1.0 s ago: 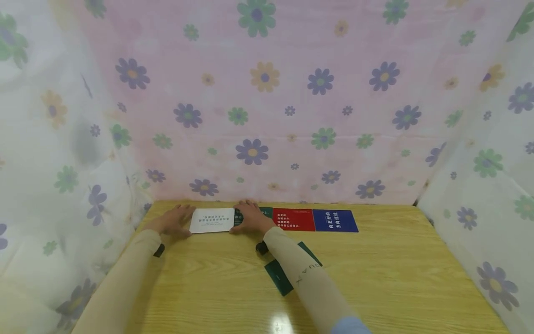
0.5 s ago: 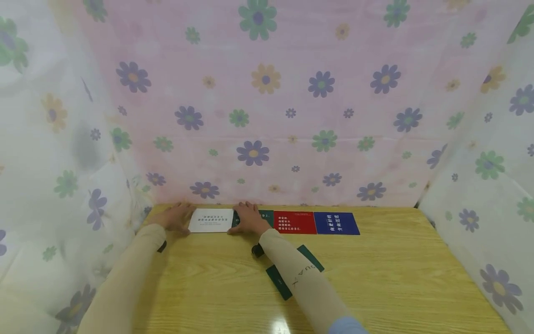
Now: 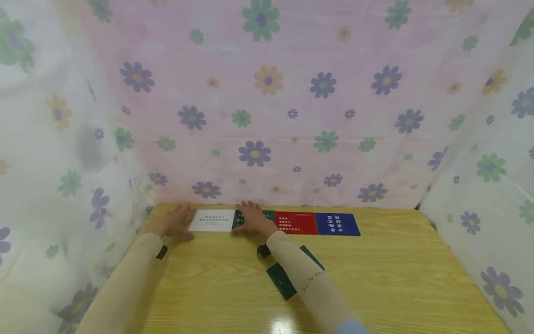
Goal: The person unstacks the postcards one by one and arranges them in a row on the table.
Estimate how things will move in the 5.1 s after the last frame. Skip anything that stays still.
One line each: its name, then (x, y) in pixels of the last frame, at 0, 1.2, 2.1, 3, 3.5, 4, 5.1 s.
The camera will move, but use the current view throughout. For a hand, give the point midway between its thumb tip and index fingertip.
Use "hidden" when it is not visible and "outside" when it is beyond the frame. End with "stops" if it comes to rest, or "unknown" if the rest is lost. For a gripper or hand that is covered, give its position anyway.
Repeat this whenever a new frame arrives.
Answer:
dark green postcard with three columns of white text: (295, 272) (291, 273) (292, 280) (293, 282) (292, 283) (293, 283) (301, 280)
left hand: (191, 224) (272, 273) (267, 280) (266, 281) (267, 282) (267, 284) (272, 279)
right hand: (228, 219) (291, 261) (307, 279) (310, 283) (310, 282) (310, 284) (320, 282)

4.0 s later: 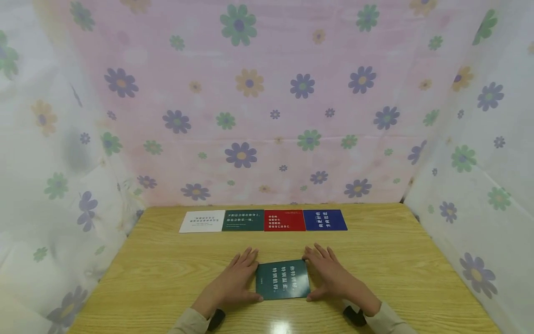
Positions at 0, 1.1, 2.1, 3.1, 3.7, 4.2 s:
dark green postcard with three columns of white text: (283, 279) (290, 277) (314, 256) (336, 235) (352, 225) (359, 222)
left hand: (256, 281) (261, 276) (288, 256) (312, 234) (330, 225) (337, 223)
right hand: (298, 279) (308, 276) (330, 255) (348, 234) (363, 226) (371, 223)

